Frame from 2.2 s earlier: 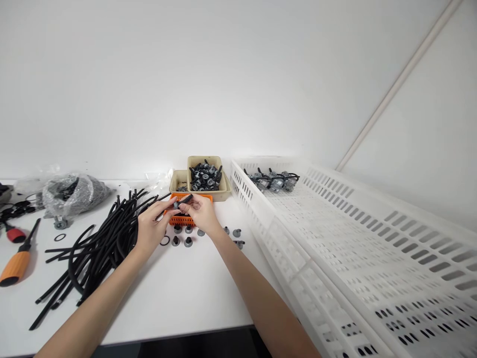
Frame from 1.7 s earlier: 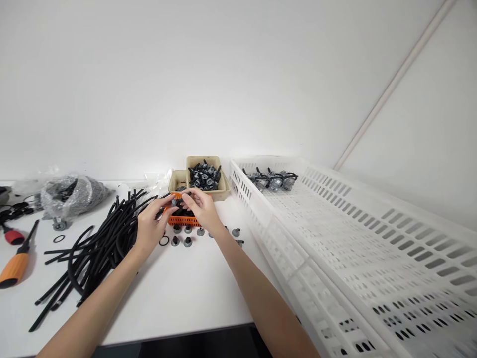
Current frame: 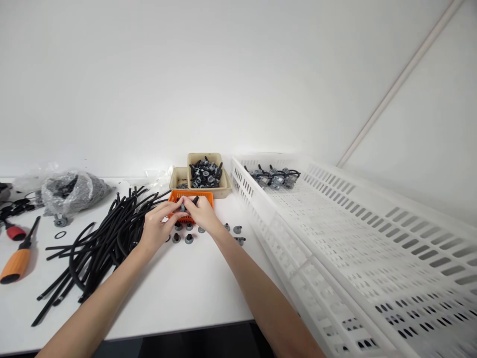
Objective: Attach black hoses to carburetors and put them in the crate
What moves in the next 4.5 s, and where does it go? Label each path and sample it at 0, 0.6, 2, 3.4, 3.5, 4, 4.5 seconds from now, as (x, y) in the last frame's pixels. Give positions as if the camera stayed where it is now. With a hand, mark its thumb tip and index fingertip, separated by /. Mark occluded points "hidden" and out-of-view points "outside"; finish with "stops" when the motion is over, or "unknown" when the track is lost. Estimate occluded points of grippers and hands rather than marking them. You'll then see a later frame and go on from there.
short black hose with grey metal cap: (188, 205) (176, 203) (183, 195) (183, 199) (184, 199) (196, 229) (201, 240)
left hand: (182, 211)/(187, 201) (175, 206)/(171, 207) (178, 204)/(176, 200) (179, 201)/(182, 201) (182, 204)/(183, 200) (198, 230)/(199, 227) (197, 238)/(203, 240)
right hand: (184, 198)/(189, 210) (180, 197)/(181, 197) (181, 198)/(176, 194) (179, 198)/(182, 193) (179, 200)/(183, 195) (197, 183)/(194, 193) (195, 187)/(194, 197)

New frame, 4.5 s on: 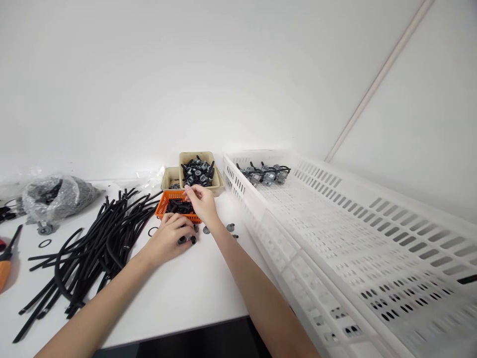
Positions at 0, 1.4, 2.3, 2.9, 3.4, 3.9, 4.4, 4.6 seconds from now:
grey metal carburetor cap: (196, 228) (196, 228) (166, 202) stops
short black rubber hose: hidden (188, 204) (185, 186) (177, 195) (175, 198) (174, 200) stops
left hand: (190, 237)/(196, 239) (197, 239)/(199, 225) (172, 206)/(165, 195) (172, 208)/(165, 190) (167, 206)/(160, 190) (167, 206)/(160, 191) (167, 206)/(161, 194) (167, 206)/(161, 195)
right hand: (186, 186)/(185, 196) (187, 200)/(186, 206) (184, 189)/(188, 185) (175, 198)/(180, 193) (172, 200)/(175, 195) stops

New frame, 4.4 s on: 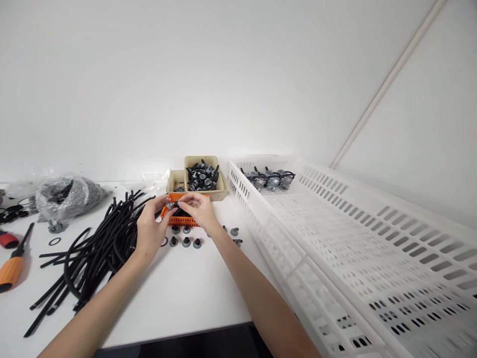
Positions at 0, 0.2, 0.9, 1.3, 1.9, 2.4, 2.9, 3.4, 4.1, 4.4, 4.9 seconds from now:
grey metal carburetor cap: (170, 206) (170, 206) (171, 207) (172, 207) (178, 211) (180, 214) (177, 212) (172, 208) (174, 211) stops
short black rubber hose: (178, 204) (177, 204) (177, 205) (177, 204) (181, 199) (178, 202) (175, 201) (171, 196) (178, 199) stops
left hand: (173, 209)/(167, 197) (173, 209)/(167, 198) (174, 210)/(168, 200) (177, 211)/(170, 199) (181, 214)/(175, 208) (180, 214)/(174, 213) (177, 213)/(171, 215) (170, 208)/(168, 203) (171, 212)/(172, 206) stops
right hand: (178, 203)/(179, 200) (178, 204)/(179, 201) (176, 205)/(178, 202) (177, 204)/(179, 202) (176, 202)/(182, 194) (174, 206)/(180, 205) (174, 203)/(177, 208) (171, 212)/(176, 201) (169, 217)/(180, 205) stops

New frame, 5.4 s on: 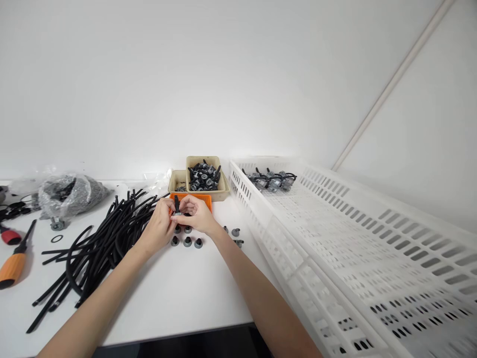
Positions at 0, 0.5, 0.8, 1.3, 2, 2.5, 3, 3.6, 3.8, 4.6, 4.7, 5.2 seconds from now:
grey metal carburetor cap: (177, 215) (175, 214) (175, 213) (176, 215) (176, 208) (177, 206) (177, 208) (176, 208) (177, 204) (180, 200) (178, 202) (178, 205)
short black rubber hose: (177, 203) (174, 202) (172, 201) (175, 202) (170, 195) (173, 193) (178, 195) (174, 195) (171, 195) (169, 204) stops
left hand: (173, 215)/(176, 213) (172, 213)/(172, 209) (171, 213)/(170, 210) (172, 214)/(171, 211) (168, 210)/(172, 204) (168, 208)/(173, 204) (170, 209)/(175, 206) (169, 209)/(172, 203) (170, 208)/(169, 202) (174, 205)/(174, 200) stops
right hand: (171, 221)/(181, 209) (169, 223)/(180, 206) (168, 223)/(177, 206) (168, 224)/(178, 209) (166, 214)/(176, 202) (167, 212)/(179, 201) (167, 212)/(181, 204) (167, 213)/(181, 201) (170, 210)/(180, 197) (176, 207)/(179, 196) (175, 208)/(178, 198) (175, 208)/(176, 200)

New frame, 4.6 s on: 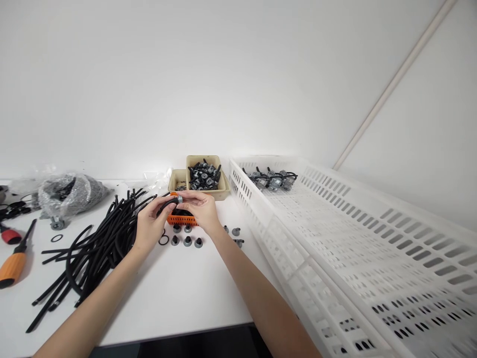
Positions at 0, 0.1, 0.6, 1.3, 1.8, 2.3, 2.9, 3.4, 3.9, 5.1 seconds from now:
grey metal carburetor cap: (180, 199) (178, 201) (178, 204) (177, 203) (179, 201) (182, 204) (181, 207) (180, 205) (175, 209) hidden
left hand: (174, 205)/(174, 199) (175, 204)/(174, 200) (175, 204)/(174, 200) (175, 206)/(176, 200) (174, 203)/(174, 196) (173, 206)/(176, 204) (171, 207)/(176, 205) (172, 205)/(170, 195) (172, 206)/(172, 198) (199, 229)/(206, 229)
right hand: (176, 206)/(179, 195) (175, 208)/(178, 197) (175, 208)/(176, 199) (174, 208)/(175, 198) (176, 205)/(178, 197) (180, 196)/(179, 205) (179, 201)/(180, 207) (179, 197)/(176, 198) (176, 201)/(176, 207) (196, 189)/(194, 198)

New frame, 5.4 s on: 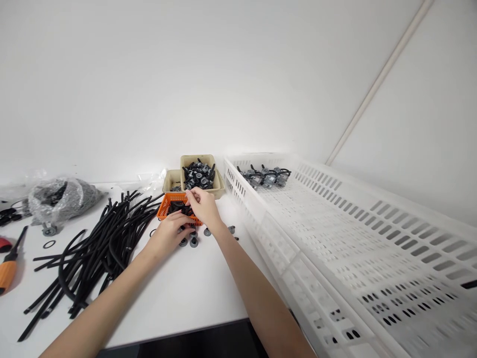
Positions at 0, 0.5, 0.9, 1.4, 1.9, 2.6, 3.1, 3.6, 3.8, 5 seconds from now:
grey metal carburetor cap: (207, 232) (207, 232) (207, 232) (206, 232) (170, 209) (158, 203) (157, 204) (166, 209) stops
short black rubber hose: hidden hidden hidden hidden hidden (181, 205) (192, 192) (177, 189) (181, 192) (175, 203)
left hand: (193, 227)/(198, 225) (191, 222)/(195, 225) (178, 215)/(181, 216) (173, 212)/(175, 212) (177, 211)/(176, 204) (164, 201)/(165, 197) (167, 202)/(164, 190) (173, 208)/(176, 195) (172, 208)/(175, 196) (172, 207)/(167, 187)
right hand: (187, 190)/(187, 200) (187, 198)/(190, 207) (204, 234)/(204, 225) (212, 224)/(202, 219) (177, 201)/(181, 195) (178, 209)/(181, 217) (186, 194)/(189, 186) (181, 194)/(183, 186) (181, 193)/(181, 184) (172, 201)/(176, 195)

